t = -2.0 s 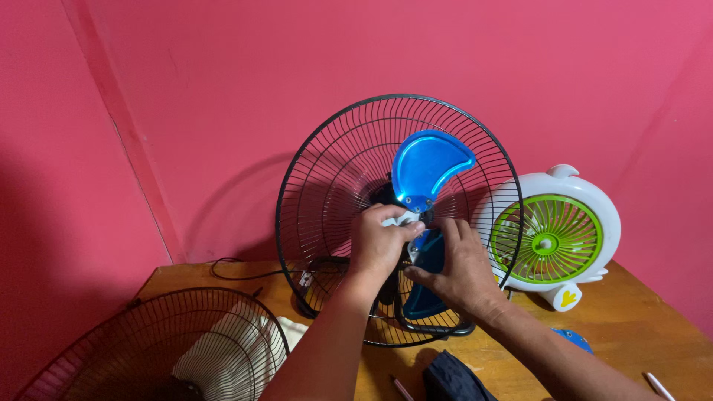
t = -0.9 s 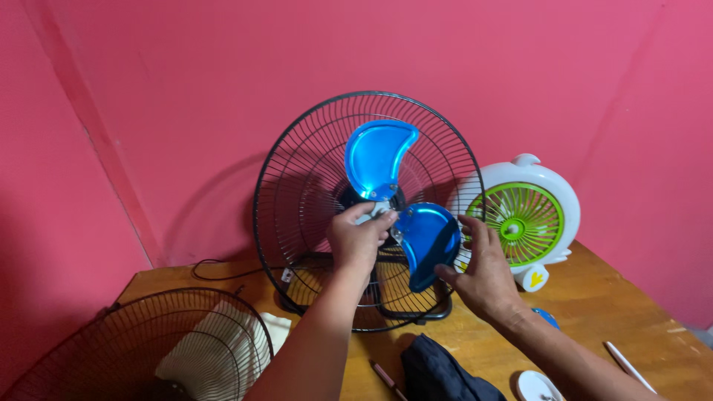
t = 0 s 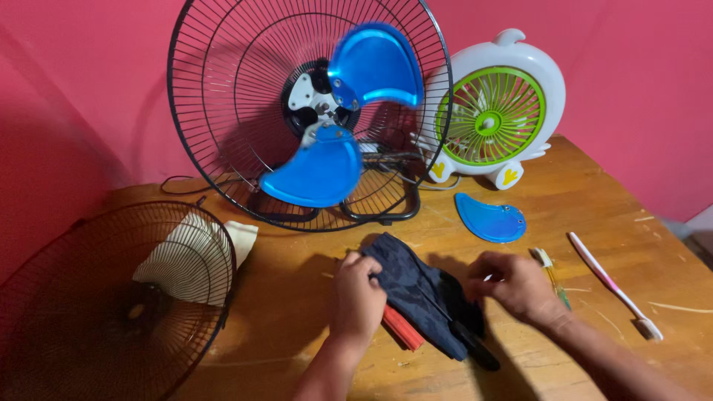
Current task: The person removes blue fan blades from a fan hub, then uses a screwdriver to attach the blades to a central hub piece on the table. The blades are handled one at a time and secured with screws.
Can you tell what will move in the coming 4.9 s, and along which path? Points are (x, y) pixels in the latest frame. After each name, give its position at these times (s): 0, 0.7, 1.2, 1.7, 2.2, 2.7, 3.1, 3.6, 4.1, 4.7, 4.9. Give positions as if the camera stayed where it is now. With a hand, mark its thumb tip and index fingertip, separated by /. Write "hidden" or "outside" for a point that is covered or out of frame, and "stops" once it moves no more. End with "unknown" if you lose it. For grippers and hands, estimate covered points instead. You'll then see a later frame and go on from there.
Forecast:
metal hub with two blue fan blades: (328, 111) (328, 111) (347, 102) (354, 109) (366, 110) (364, 109) (361, 111) (360, 109) (357, 108) (407, 127) (434, 156)
black-handled screwdriver: (477, 348) (470, 328) (472, 256) (460, 189) (461, 286) hidden hidden hidden hidden hidden hidden
left hand: (370, 279)/(377, 271) (316, 169)/(311, 144) (336, 155)/(333, 129) (343, 102)/(327, 82) (365, 101)/(356, 99) (365, 103)/(359, 101) (361, 106)/(355, 93) (335, 103)/(338, 60) (349, 151)/(359, 127) (340, 150)/(342, 89) (348, 133)/(340, 104)
right hand: (472, 286)/(474, 284) (446, 298)/(450, 292) (439, 230)/(438, 243) (432, 172)/(423, 161) (451, 295)/(452, 283) (428, 218)/(437, 205) (370, 126)/(367, 119) (349, 107)/(356, 122) (352, 105)/(353, 110) (406, 140)/(410, 134) (436, 173)/(444, 157)

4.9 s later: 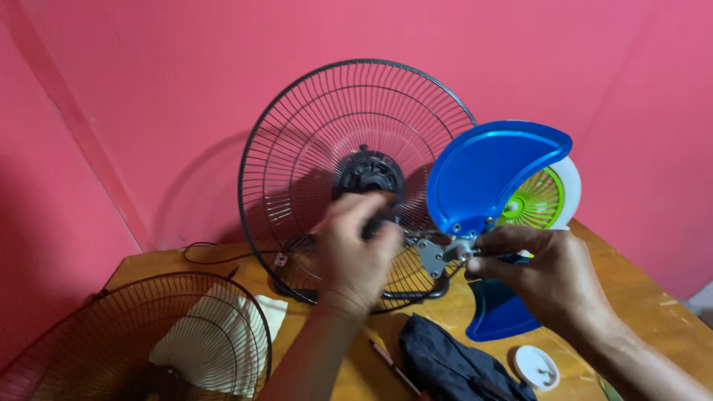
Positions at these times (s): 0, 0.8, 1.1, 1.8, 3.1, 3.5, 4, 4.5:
metal hub with two blue fan blades: (465, 246) (500, 302) (504, 303) (504, 288) (482, 319) (478, 333) (473, 339) (480, 336)
left hand: (390, 227)/(383, 202) (512, 317)/(484, 297) (498, 289)/(483, 274) (507, 290)/(495, 273) (484, 325)/(482, 313) (478, 345)/(476, 333) (469, 349)/(464, 338) (475, 345)/(459, 310)
right hand: (472, 265)/(477, 249) (522, 318)/(510, 311) (522, 308)/(506, 306) (523, 297)/(507, 300) (545, 352)/(540, 330) (542, 353)/(543, 345) (535, 363)/(528, 347) (540, 367)/(532, 348)

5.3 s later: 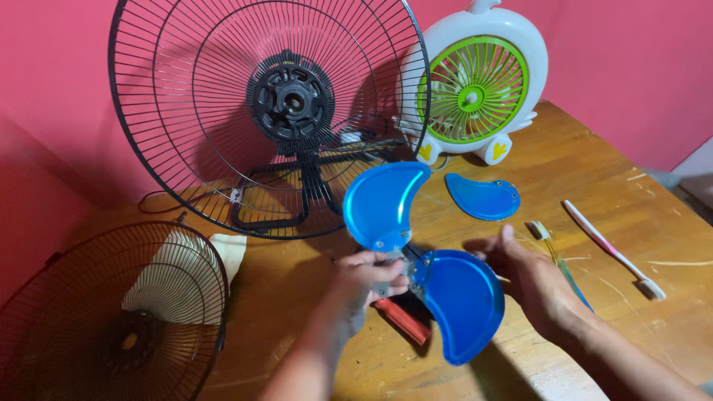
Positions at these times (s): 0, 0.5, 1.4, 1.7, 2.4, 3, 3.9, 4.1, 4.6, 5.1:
metal hub with two blue fan blades: (405, 260) (362, 283) (377, 267) (399, 254) (420, 260) (427, 271) (424, 268) (425, 268) (429, 275) (423, 286)
black-handled screwdriver: (464, 286) (464, 286) (499, 263) (561, 243) (488, 218) (533, 246) (467, 261) (468, 262) (457, 262) (460, 264)
left hand: (399, 266)/(401, 262) (356, 291)/(351, 270) (375, 273)/(365, 252) (401, 262)/(392, 243) (383, 260)/(386, 237) (394, 251)/(405, 247) (395, 253)/(403, 248) (398, 254)/(404, 253) (407, 249)/(406, 248) (397, 257)/(401, 262)
right hand: (498, 244)/(472, 257) (406, 342)/(401, 289) (510, 265)/(505, 266) (574, 240)/(573, 250) (499, 237)/(506, 215) (548, 260)/(556, 244) (505, 272)/(492, 246) (507, 270)/(492, 246) (503, 270)/(481, 253) (476, 246)/(505, 238)

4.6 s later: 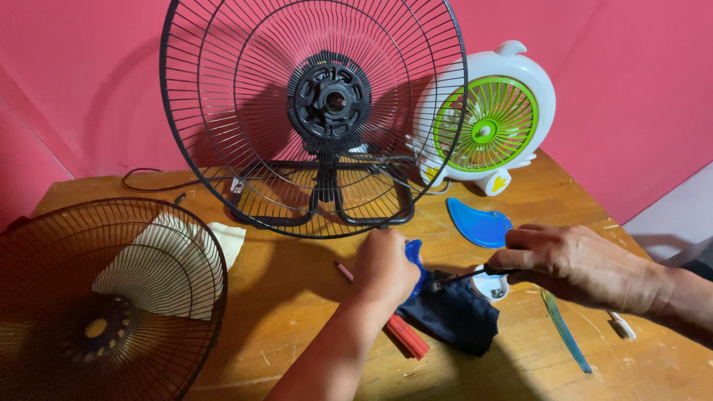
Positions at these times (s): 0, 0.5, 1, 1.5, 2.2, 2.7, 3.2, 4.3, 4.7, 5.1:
metal hub with two blue fan blades: (433, 284) (428, 294) (428, 278) (426, 277) (425, 265) (424, 275) (422, 274) (422, 264) stops
black-handled screwdriver: (492, 268) (486, 272) (481, 251) (481, 242) (483, 246) (482, 256) (476, 242) (453, 236) (457, 239) (467, 245)
left hand: (415, 256)/(414, 256) (405, 263)/(408, 268) (403, 240)/(392, 236) (401, 237)/(396, 231) (435, 258)/(427, 263) (427, 270)/(428, 277) (417, 279)/(418, 279) (420, 268)/(425, 266) (418, 264)/(420, 266) (413, 266)/(414, 266)
right hand: (509, 285)/(489, 268) (481, 261)/(506, 258) (490, 267)/(478, 245) (478, 252)/(488, 238) (479, 265)/(481, 245) (500, 272)/(492, 243) (468, 254)/(483, 232) (460, 249)/(461, 224) (463, 242)/(467, 219) (472, 262)/(482, 238)

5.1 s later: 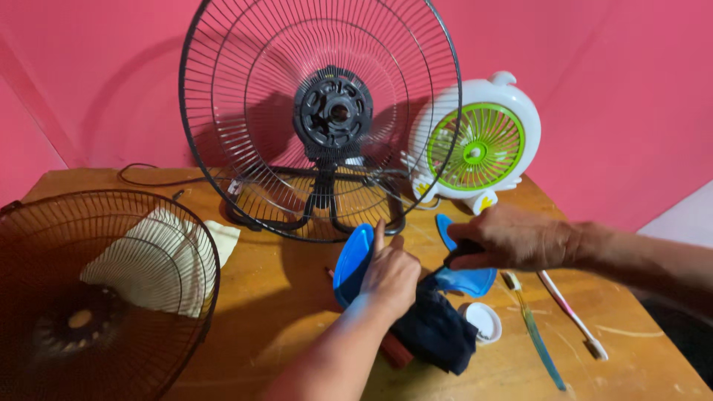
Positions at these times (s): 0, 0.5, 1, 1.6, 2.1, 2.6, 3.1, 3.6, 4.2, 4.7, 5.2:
metal hub with two blue fan blades: (410, 274) (412, 270) (417, 283) (414, 278) (417, 280) (417, 283) (425, 292) (441, 277) (467, 297) (456, 299) (451, 272)
black-handled screwdriver: (455, 255) (445, 248) (455, 263) (449, 251) (454, 257) (456, 271) (560, 182) (508, 291) (516, 292) (500, 294) (491, 278)
left hand: (403, 277)/(404, 276) (404, 272)/(408, 272) (406, 284)/(411, 288) (409, 280)/(412, 284) (405, 282)/(411, 283) (407, 285)/(410, 290) (433, 308)/(413, 291) (444, 300)/(433, 280) (459, 298)/(462, 297) (445, 292)/(447, 297) (409, 295)/(395, 281)
right hand: (459, 271)/(469, 249) (463, 263)/(449, 233) (445, 262)/(470, 260) (448, 272)/(466, 250) (467, 271)/(448, 247) (449, 270)/(478, 264) (558, 175)/(554, 197) (496, 292)/(485, 302) (492, 296)/(493, 305) (479, 301)/(486, 311) (469, 280)/(473, 285)

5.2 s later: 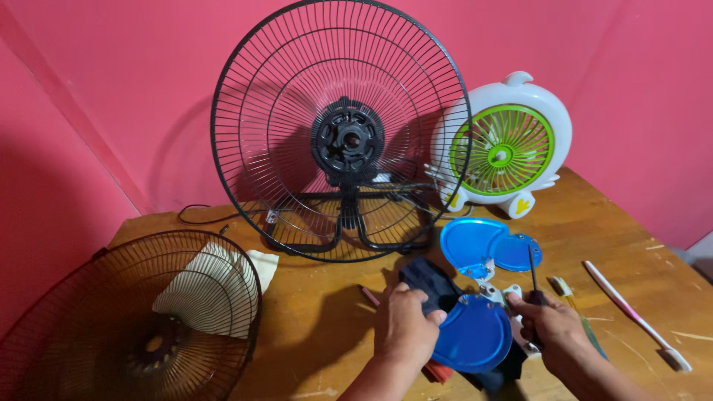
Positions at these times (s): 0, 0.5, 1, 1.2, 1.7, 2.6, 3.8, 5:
metal hub with two blue fan blades: (487, 290) (452, 278) (469, 298) (471, 295) (511, 298) (459, 307) (450, 317) (437, 307)
black-handled screwdriver: (536, 294) (490, 272) (515, 295) (518, 297) (574, 296) (508, 301) (514, 325) (518, 323)
dark navy cloth: (440, 299) (440, 299) (440, 299) (440, 299) (438, 316) (297, 315) stops
red-handled screwdriver: (432, 365) (432, 365) (432, 365) (432, 365) (432, 365) (382, 369) (348, 325) (348, 325)
left hand: (440, 316)/(425, 301) (456, 301)/(423, 272) (452, 318)/(444, 312) (445, 305)/(451, 302) (407, 311)/(413, 303) (385, 368)/(375, 354) (445, 322)/(456, 308) (436, 309)/(442, 293)
right hand: (511, 296)/(516, 301) (471, 280)/(474, 283) (497, 308)/(501, 313) (502, 313)/(504, 313) (553, 313)/(557, 310) (488, 319)/(495, 314) (487, 344)/(511, 352) (484, 336)/(507, 346)

